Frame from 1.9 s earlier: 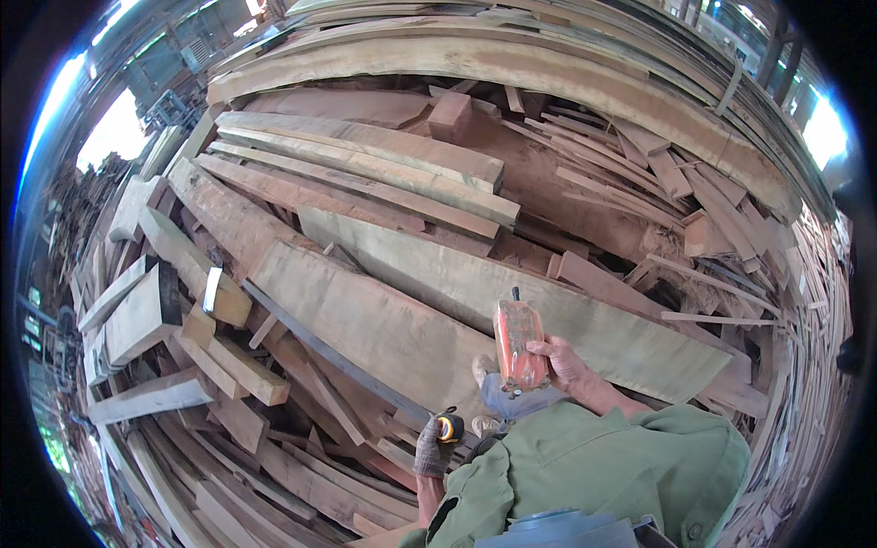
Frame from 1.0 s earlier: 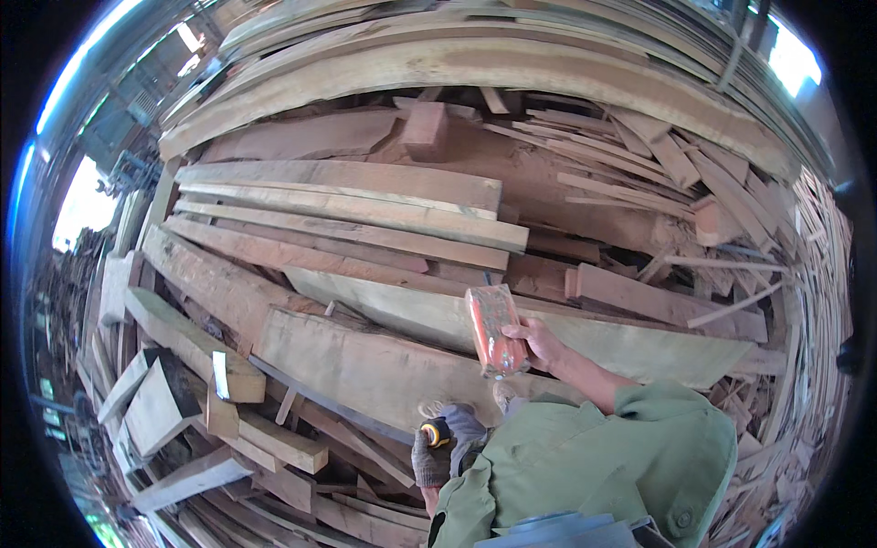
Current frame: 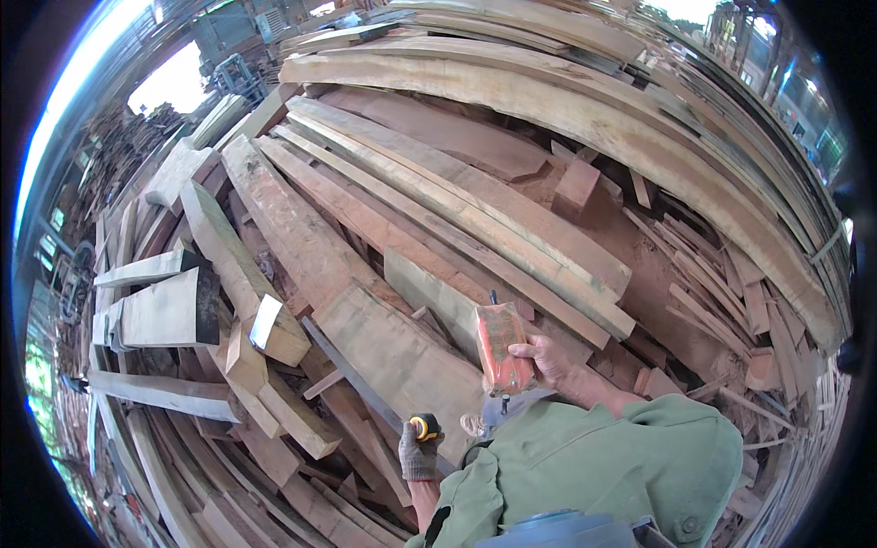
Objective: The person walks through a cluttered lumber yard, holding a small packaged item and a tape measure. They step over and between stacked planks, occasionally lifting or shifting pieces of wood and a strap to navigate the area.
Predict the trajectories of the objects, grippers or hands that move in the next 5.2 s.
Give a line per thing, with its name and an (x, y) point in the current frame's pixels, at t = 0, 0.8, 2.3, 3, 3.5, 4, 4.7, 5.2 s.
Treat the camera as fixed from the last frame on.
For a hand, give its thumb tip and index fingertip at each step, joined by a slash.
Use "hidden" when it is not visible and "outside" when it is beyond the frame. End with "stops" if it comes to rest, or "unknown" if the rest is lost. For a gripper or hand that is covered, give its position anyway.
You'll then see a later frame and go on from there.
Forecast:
orange remote control in plastic wrap: (503, 348) (429, 280) (379, 234) (294, 230) (302, 238) (297, 237) (294, 217) (331, 206)
yellow and black tape measure: (423, 427) (353, 364) (285, 307) (248, 324) (252, 331) stops
left hand: (405, 424)/(419, 419) (338, 366)/(350, 361) (283, 311)/(288, 313) (255, 327)/(250, 333) (257, 335)/(254, 339) (253, 338)/(251, 345) (307, 325)/(311, 331) (316, 334)/(322, 339)
right hand: (513, 348)/(499, 340) (436, 277)/(430, 276) (385, 225)/(384, 235) (286, 224)/(301, 230) (293, 234)/(309, 239) (287, 232)/(305, 236) (289, 211)/(301, 217) (333, 200)/(335, 205)

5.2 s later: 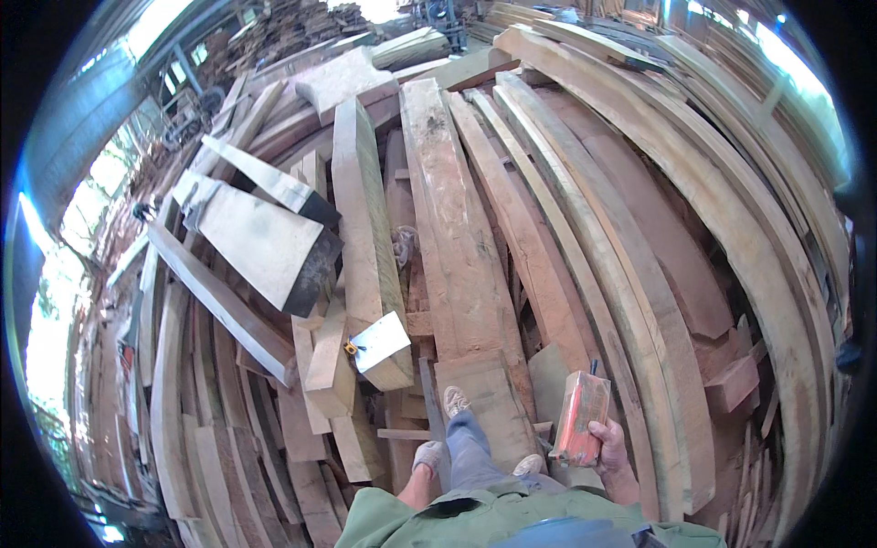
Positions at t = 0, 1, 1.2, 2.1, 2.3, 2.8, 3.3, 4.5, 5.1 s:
orange remote control in plastic wrap: (581, 418) (625, 476) (629, 469) (624, 472) (621, 471) (615, 464) stops
left hand: (441, 444)/(444, 447) (452, 502)/(449, 499) (455, 496)/(453, 494) (464, 494)/(459, 491) (466, 498)/(460, 493) (462, 493)/(457, 488) (463, 494)/(457, 489) (461, 490)/(457, 486) (457, 487)/(454, 482)
right hand: (593, 425)/(583, 412) (638, 483)/(626, 466) (640, 478)/(630, 460) (636, 481)/(626, 461) (633, 482)/(622, 461) (626, 474)/(617, 454) (627, 475)/(619, 454) (628, 473)/(617, 451) (622, 470)/(613, 450)

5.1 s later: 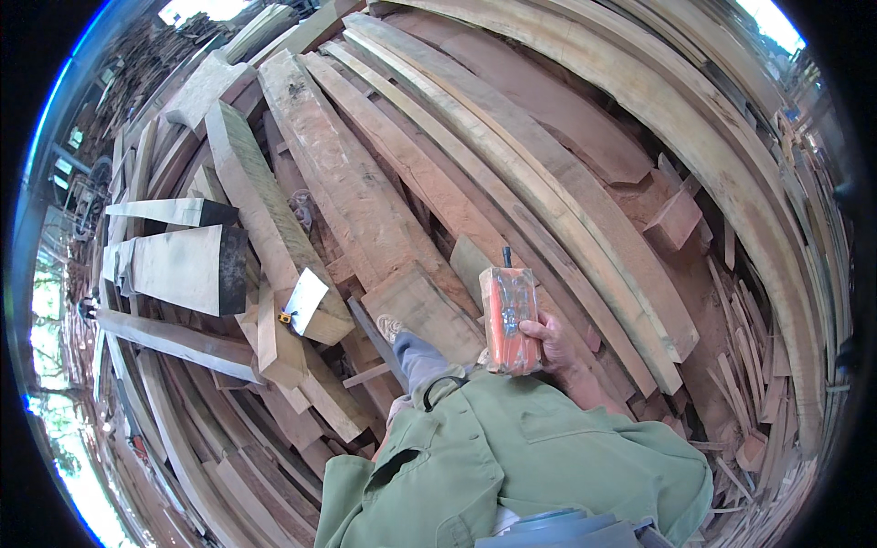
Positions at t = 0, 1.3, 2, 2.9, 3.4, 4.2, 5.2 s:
orange remote control in plastic wrap: (511, 321) (509, 319) (478, 324) (496, 324) (516, 326) (577, 463) (655, 537)
left hand: (416, 402)/(413, 400) (416, 400)/(415, 398) (477, 337)/(473, 322) (492, 341)/(495, 331) (500, 340)/(504, 335) (582, 462)/(573, 465) (657, 538)/(652, 537)
right hand: (522, 325)/(509, 307) (520, 324)/(505, 305) (487, 342)/(488, 311) (502, 353)/(515, 309) (517, 358)/(533, 322) (560, 539)/(578, 544) outside

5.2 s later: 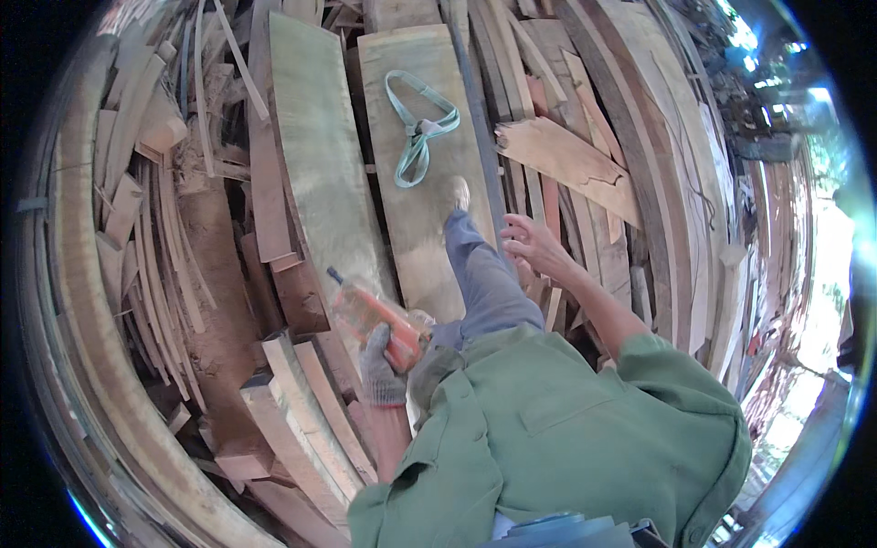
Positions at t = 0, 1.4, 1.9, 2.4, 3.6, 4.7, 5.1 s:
orange remote control in plastic wrap: (381, 326) (426, 180) (400, 78) outside outside outside outside
pale green lifting strap: (419, 127) (454, 138) (517, 117) (532, 1) outside outside outside
left hand: (381, 328)/(385, 319) (437, 167)/(432, 189) (411, 71)/(399, 84) outside outside outside outside
right hand: (505, 246)/(505, 220) (480, 164)/(480, 165) (550, 148)/(553, 151) (551, 3)/(550, 5) outside outside outside

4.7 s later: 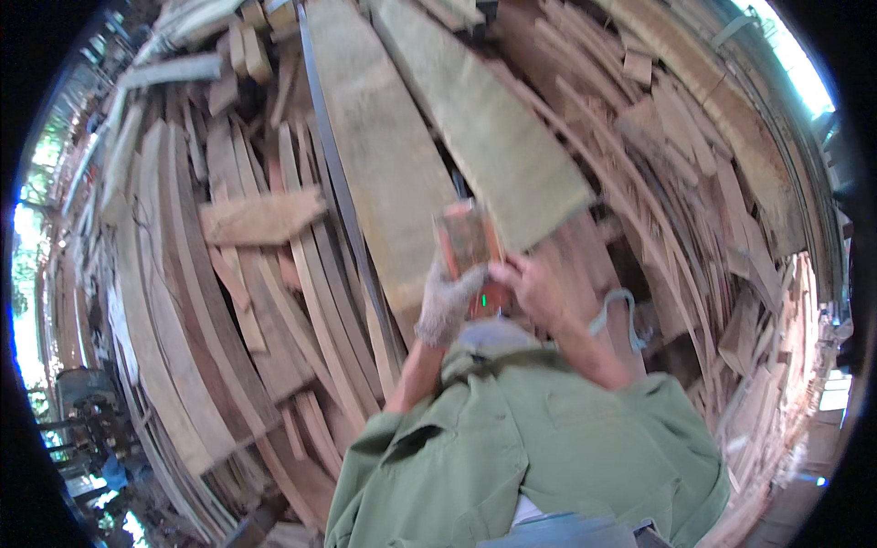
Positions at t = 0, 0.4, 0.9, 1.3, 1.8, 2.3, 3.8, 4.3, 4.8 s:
orange remote control in plastic wrap: (470, 256) (477, 265) (513, 256) (509, 256) (496, 258) (491, 258) stops
left hand: (486, 270)/(479, 243) (491, 277)/(475, 241) (525, 268)/(505, 232) (520, 264)/(500, 234) (505, 265)/(486, 234) (489, 265)/(481, 238) stops
right hand: (494, 269)/(491, 265) (489, 251)/(480, 248) (521, 233)/(510, 229) (514, 231)/(501, 227) (503, 233)/(489, 225) (498, 232)/(485, 230) stops

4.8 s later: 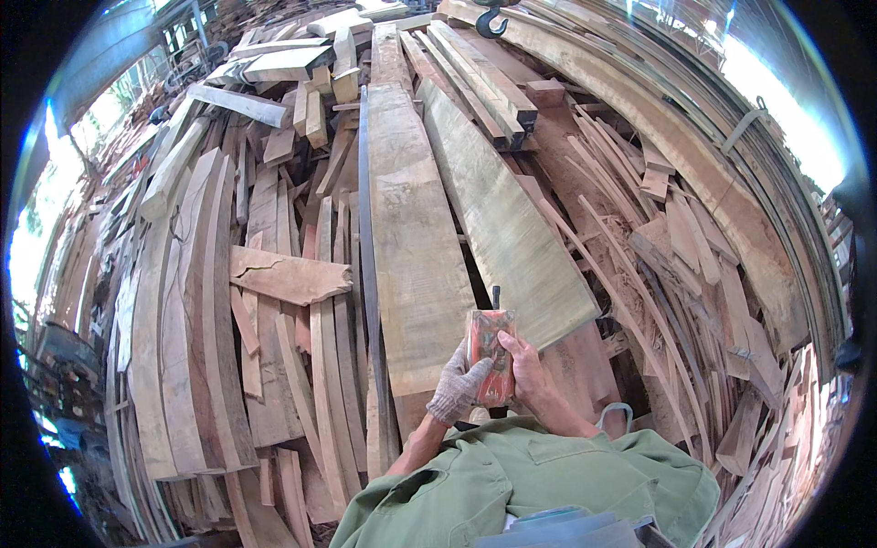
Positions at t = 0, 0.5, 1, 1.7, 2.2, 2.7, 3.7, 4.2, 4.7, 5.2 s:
orange remote control in plastic wrap: (491, 356) (491, 358) (490, 361) (489, 361) (474, 373) (523, 389) (640, 331) (692, 291) (694, 273) (692, 263)
left hand: (489, 361)/(483, 333) (488, 362)/(481, 336) (486, 365)/(480, 338) (485, 367)/(478, 338) (477, 377)/(473, 354) (469, 369)/(464, 362) (477, 314)/(472, 315) (529, 327)/(518, 329) (554, 335)/(541, 340) (552, 340)/(543, 346)
right hand: (502, 334)/(492, 331) (500, 337)/(490, 335) (499, 338)/(488, 335) (496, 339)/(486, 334) (489, 352)/(480, 353) (550, 372)/(537, 371) (655, 324)/(643, 324) (704, 277)/(699, 285) (704, 258)/(699, 267) (700, 259)/(706, 265)

